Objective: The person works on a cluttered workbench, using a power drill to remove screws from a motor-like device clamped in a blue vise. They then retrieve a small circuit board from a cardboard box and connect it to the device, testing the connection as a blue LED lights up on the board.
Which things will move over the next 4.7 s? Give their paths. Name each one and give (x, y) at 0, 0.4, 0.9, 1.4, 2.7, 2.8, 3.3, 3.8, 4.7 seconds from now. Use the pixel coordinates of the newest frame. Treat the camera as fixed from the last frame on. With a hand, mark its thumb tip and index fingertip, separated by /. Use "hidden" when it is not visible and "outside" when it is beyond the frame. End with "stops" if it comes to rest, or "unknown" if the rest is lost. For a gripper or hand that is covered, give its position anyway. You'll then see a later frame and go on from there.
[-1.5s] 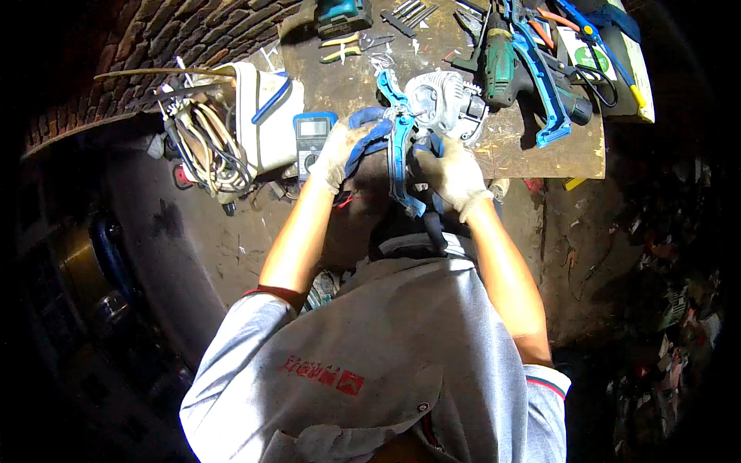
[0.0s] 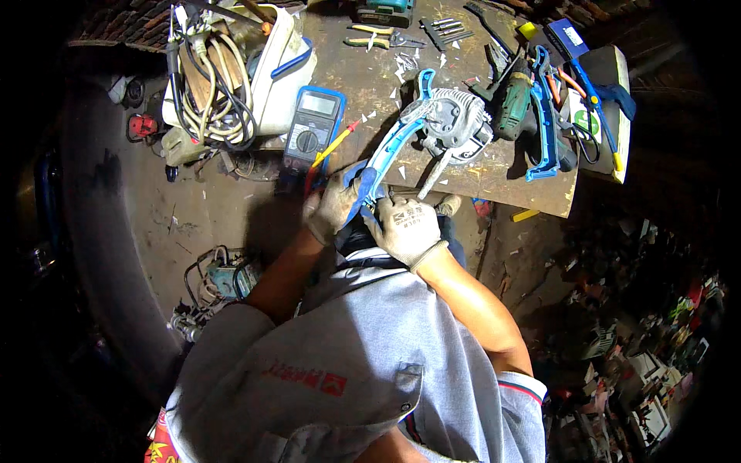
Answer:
left hand: (375, 175)/(378, 169) (363, 166)/(389, 183) (373, 166)/(372, 167) (380, 153)/(404, 159) (407, 126)/(406, 95) (405, 129)/(404, 100) (419, 130)/(418, 107) (417, 125)/(420, 107) (397, 109)/(401, 109)
right hand: (366, 219)/(386, 212) (374, 222)/(390, 209) (374, 215)/(391, 206) (391, 216)/(408, 203) (496, 170)/(515, 166) (496, 174)/(523, 156) (409, 143)/(435, 91) (406, 140)/(430, 96) (415, 121)/(418, 101)

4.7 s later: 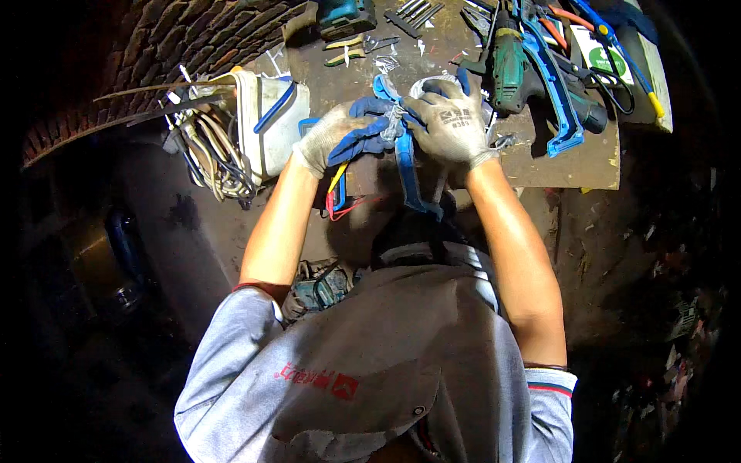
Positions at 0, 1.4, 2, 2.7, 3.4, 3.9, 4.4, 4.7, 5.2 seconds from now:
gray motor housing with blue handle: (419, 125) (434, 120) stops
green cordless drill: (515, 76) (515, 76) (515, 76) (515, 75) (556, 185) (505, 193) (495, 205) (525, 194) (512, 199)
blue plastic handle half: (552, 81) (546, 62) (560, 26) (578, 63) stops
left hand: (382, 119)/(392, 115) (390, 152)/(396, 127) (386, 129)/(387, 109) (393, 148)/(388, 117) (380, 139)/(386, 124) (371, 122)/(383, 116) (375, 125)/(382, 117) (386, 142)/(385, 126) (380, 138)/(381, 125)
right hand: (409, 122)/(408, 100) (552, 86)/(567, 50) (593, 64)/(598, 35) (547, 87)/(538, 54) (537, 215)/(536, 166) (485, 210)/(484, 168) (478, 221)/(479, 179) (502, 220)/(503, 187) (486, 200)/(480, 153)

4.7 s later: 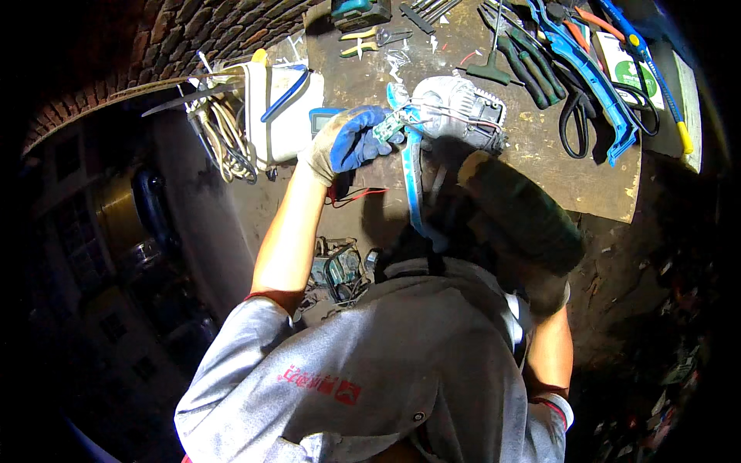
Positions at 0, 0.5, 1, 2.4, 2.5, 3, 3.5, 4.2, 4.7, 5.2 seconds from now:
green cordless drill: (519, 213) (490, 220) (505, 181) (511, 160) (511, 158) (515, 160) (517, 172) (499, 195) (482, 220) (489, 212)
left hand: (388, 139)/(392, 122) (384, 134)/(389, 120) (391, 142)/(395, 115) (390, 109)/(392, 123) (391, 109)/(394, 121) (393, 113)/(396, 123) (393, 126)/(396, 117) (394, 125)/(397, 115) (395, 130)/(401, 109) (398, 125)/(402, 113)
right hand: (492, 235)/(497, 201) (467, 215)/(458, 167) (484, 203)/(473, 158) (495, 187)/(488, 151) (494, 189)/(485, 151) (499, 192)/(497, 157) (502, 202)/(504, 165) (479, 230)/(477, 187) (460, 224)/(449, 188) (467, 241)/(467, 196)

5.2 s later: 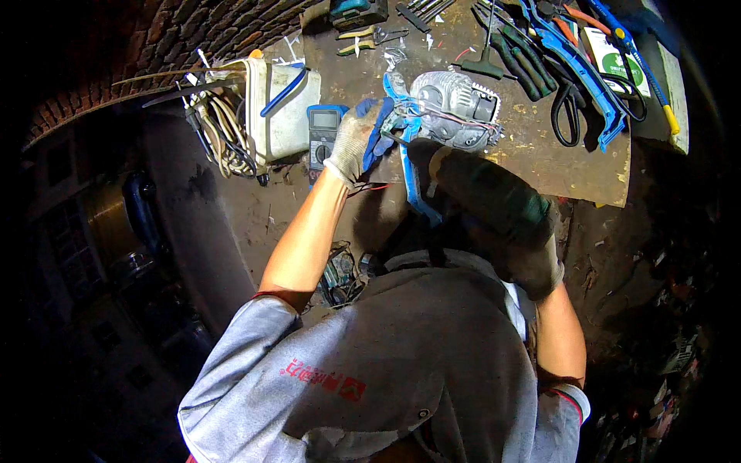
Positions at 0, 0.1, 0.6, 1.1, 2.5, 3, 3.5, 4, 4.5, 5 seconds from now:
gray motor housing with blue handle: (439, 118) (439, 117) (436, 119) (440, 118) (442, 113) (439, 113) (428, 114) (421, 112) (439, 113) (438, 111)
green cordless drill: (491, 194) (491, 194) (571, 148) (548, 99) stops
left hand: (395, 120)/(399, 109) (389, 112)/(395, 108) (392, 136)/(395, 108) (394, 126)/(402, 113) (399, 129)/(406, 119) (398, 128)/(406, 118) (400, 126)/(408, 113) (399, 130)/(410, 114) (404, 134)/(410, 117) (408, 135)/(409, 117)
right hand: (471, 224)/(469, 179) (472, 222)/(470, 177) (552, 198)/(569, 141) (580, 116)/(550, 67) (411, 149)/(431, 146) (407, 153)/(426, 143) (434, 93)/(452, 79) (426, 110)/(439, 92) (420, 137)/(448, 126) (422, 135)/(427, 107)

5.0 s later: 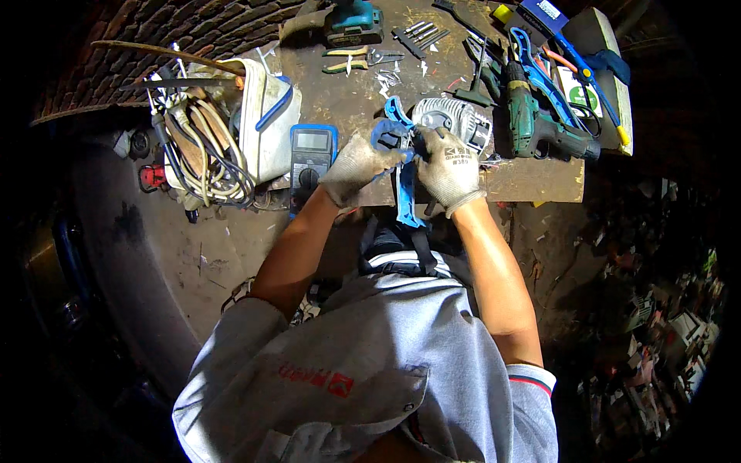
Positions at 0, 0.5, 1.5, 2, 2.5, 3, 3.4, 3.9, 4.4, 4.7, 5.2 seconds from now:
green cordless drill: (533, 125) (533, 125) (533, 125) (533, 125) (533, 125) (533, 125) (523, 120) (552, 165) (498, 186) (487, 181) (491, 192)
left hand: (409, 157)/(405, 140) (402, 153)/(403, 140) (413, 159)/(406, 141) (404, 160)/(402, 141) (394, 149)/(399, 141) (384, 169)/(398, 150) (393, 156)/(398, 134) (377, 123)/(387, 142) stops
right hand: (416, 157)/(420, 130) (415, 154)/(422, 134) (421, 155)/(412, 131) (423, 154)/(409, 134) (424, 150)/(408, 128) (468, 153)/(485, 124) (555, 140)/(549, 100) (546, 194)/(557, 156) (493, 214)/(499, 183) (481, 214)/(491, 180) (486, 216)/(482, 178)

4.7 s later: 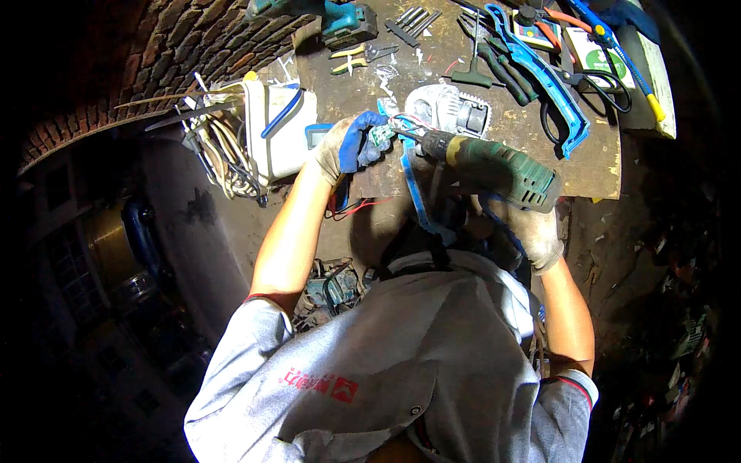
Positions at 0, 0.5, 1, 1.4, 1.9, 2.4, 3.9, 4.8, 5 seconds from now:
gray motor housing with blue handle: (433, 124) (433, 124) (434, 118) (432, 119) (431, 123) (434, 125) (448, 128) (443, 121) (441, 121)
green cordless drill: (500, 171) (491, 184) (507, 152) (508, 157) (512, 179) (517, 186) (503, 80) stops
left hand: (379, 115)/(390, 132) (376, 114)/(388, 133) (381, 124)/(394, 127) (383, 131)/(393, 128) (386, 137)/(392, 123) (407, 144)/(399, 115) (441, 168)/(434, 122) (437, 164)/(444, 126) (434, 162)/(445, 125)
right hand: (489, 207)/(499, 170) (478, 210)/(473, 167) (498, 196)/(491, 173) (500, 198)/(496, 170) (503, 206)/(501, 184) (506, 211)/(504, 195) (528, 119)/(516, 71) (443, 151)/(467, 129) (443, 151)/(465, 129)

